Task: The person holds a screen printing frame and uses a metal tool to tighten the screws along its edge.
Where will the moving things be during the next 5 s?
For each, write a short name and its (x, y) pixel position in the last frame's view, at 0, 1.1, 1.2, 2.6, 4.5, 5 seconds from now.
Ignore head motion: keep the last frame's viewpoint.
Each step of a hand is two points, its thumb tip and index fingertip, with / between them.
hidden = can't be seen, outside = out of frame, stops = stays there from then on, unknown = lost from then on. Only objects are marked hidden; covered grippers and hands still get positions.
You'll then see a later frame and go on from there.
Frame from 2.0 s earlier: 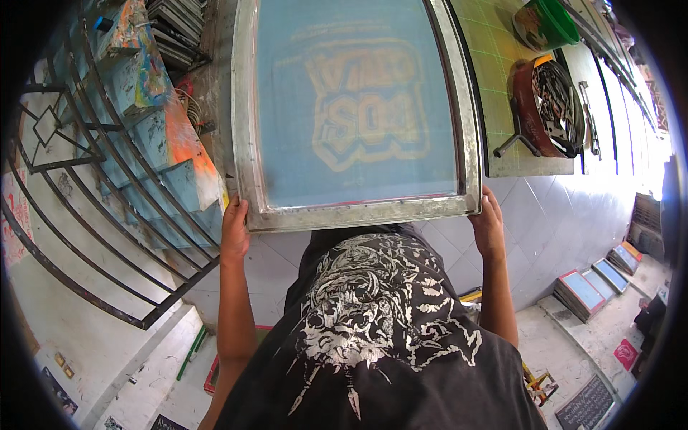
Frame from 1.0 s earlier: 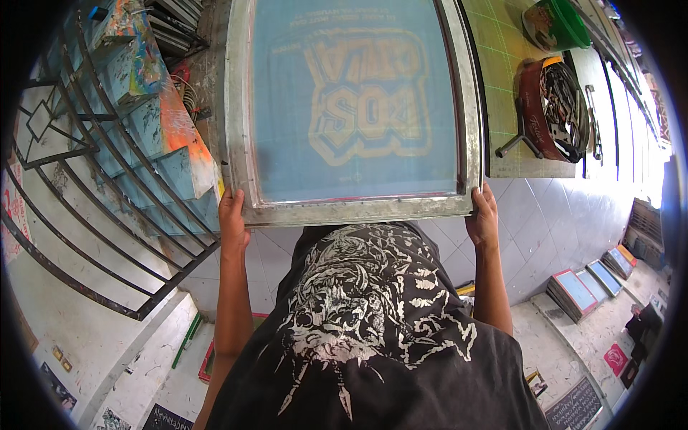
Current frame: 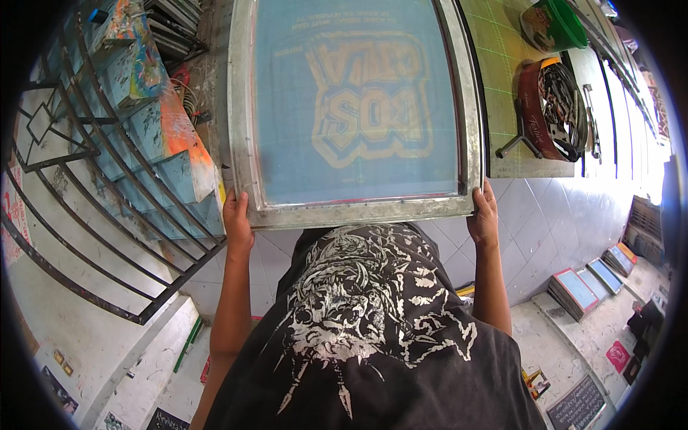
metal screen printing frame with blue mesh: (354, 84) (352, 85) (352, 85) (351, 84) (352, 66) (357, 70)
left hand: (243, 192)/(246, 180) (243, 193)/(245, 180) (243, 193)/(245, 180) (243, 194)/(244, 180) (240, 183)/(244, 176) (228, 181)/(226, 173)

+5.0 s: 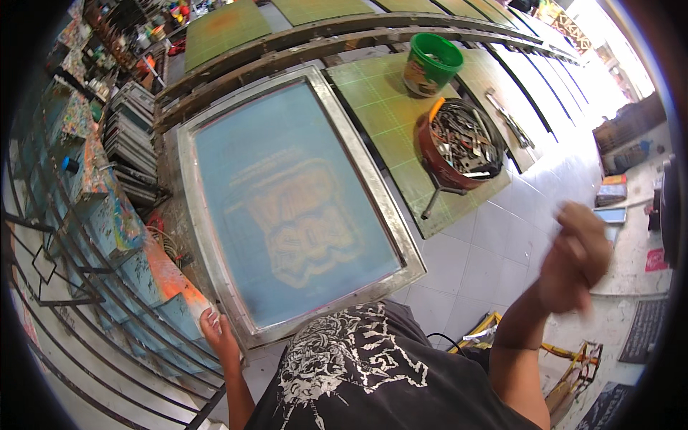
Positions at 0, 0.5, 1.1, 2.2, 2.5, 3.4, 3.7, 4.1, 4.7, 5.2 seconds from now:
left hand: (222, 317)/(218, 312) (269, 374)/(284, 374) (274, 381)/(293, 375) (276, 398)/(288, 380) (272, 406)/(287, 384) (232, 318)/(231, 313) (238, 309)/(238, 302) stops
right hand: (567, 291)/(560, 244) (422, 350)/(424, 350) (427, 374)/(425, 362) (408, 348)/(413, 334) (419, 359)/(419, 339) (416, 250)/(419, 241) (413, 238)/(413, 237) (410, 235)/(407, 237) stops

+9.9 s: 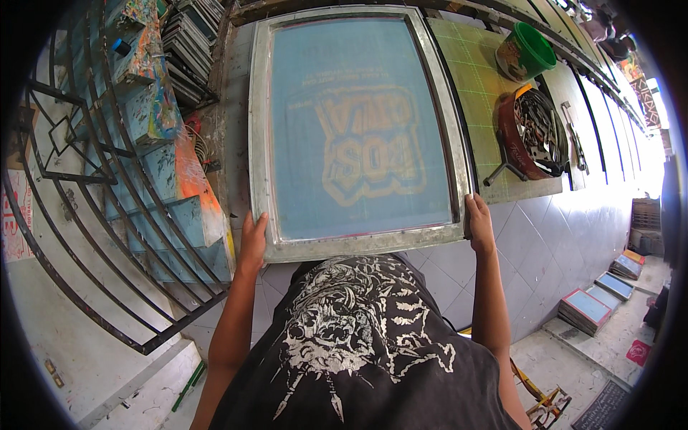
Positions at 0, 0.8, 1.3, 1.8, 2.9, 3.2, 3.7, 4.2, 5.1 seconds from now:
right hand: (469, 196)/(461, 198) (469, 194)/(461, 190) (470, 193)/(460, 191) (470, 193)/(460, 192) (470, 193)/(461, 189) (470, 193)/(460, 193) (467, 192)/(464, 187) (385, 238)/(387, 212) (465, 197)/(472, 183)

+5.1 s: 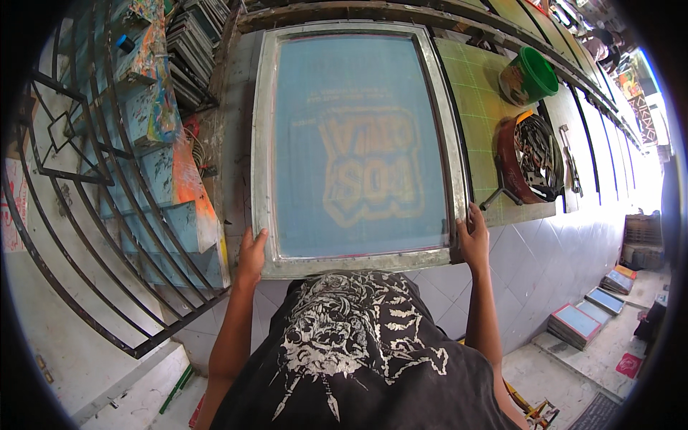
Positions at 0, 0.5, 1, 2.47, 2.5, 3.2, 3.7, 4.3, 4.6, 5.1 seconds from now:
left hand: (264, 230)/(264, 221) (262, 231)/(265, 224) (263, 228)/(265, 222) (262, 242)/(257, 234) (262, 242)/(257, 235) (260, 246)/(254, 239) (261, 247)/(255, 238) (258, 254)/(249, 244) (259, 259)/(254, 249) (259, 261)/(253, 251)
right hand: (460, 221)/(468, 207) (460, 218)/(456, 213) (462, 216)/(456, 212) (438, 40)/(439, 48) (434, 37)/(435, 45) (413, 31)/(416, 36) (412, 31)/(415, 35) (410, 28)/(414, 37) (409, 26)/(414, 35) (416, 22)/(415, 35)

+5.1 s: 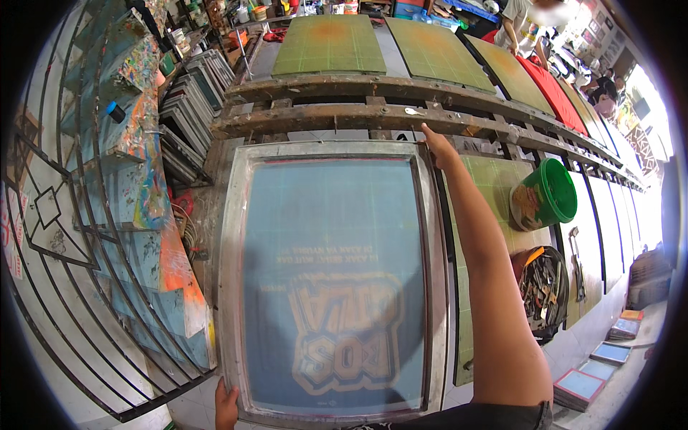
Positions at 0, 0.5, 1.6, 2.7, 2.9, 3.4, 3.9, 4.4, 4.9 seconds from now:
left hand: (236, 389)/(231, 376) (237, 384)/(229, 373) (236, 388)/(231, 374) (202, 336)/(210, 338) (192, 249)/(200, 257) (220, 166)/(227, 175) (258, 134)/(265, 145) (273, 146)/(272, 154) (275, 145)/(276, 154)
right hand: (422, 125)/(420, 139) (424, 127)/(417, 142) (413, 132)/(415, 137) (435, 177)/(444, 167) (433, 313)/(443, 294) outside (329, 422)/(346, 418) (333, 420)/(348, 422) (337, 420)/(349, 421)

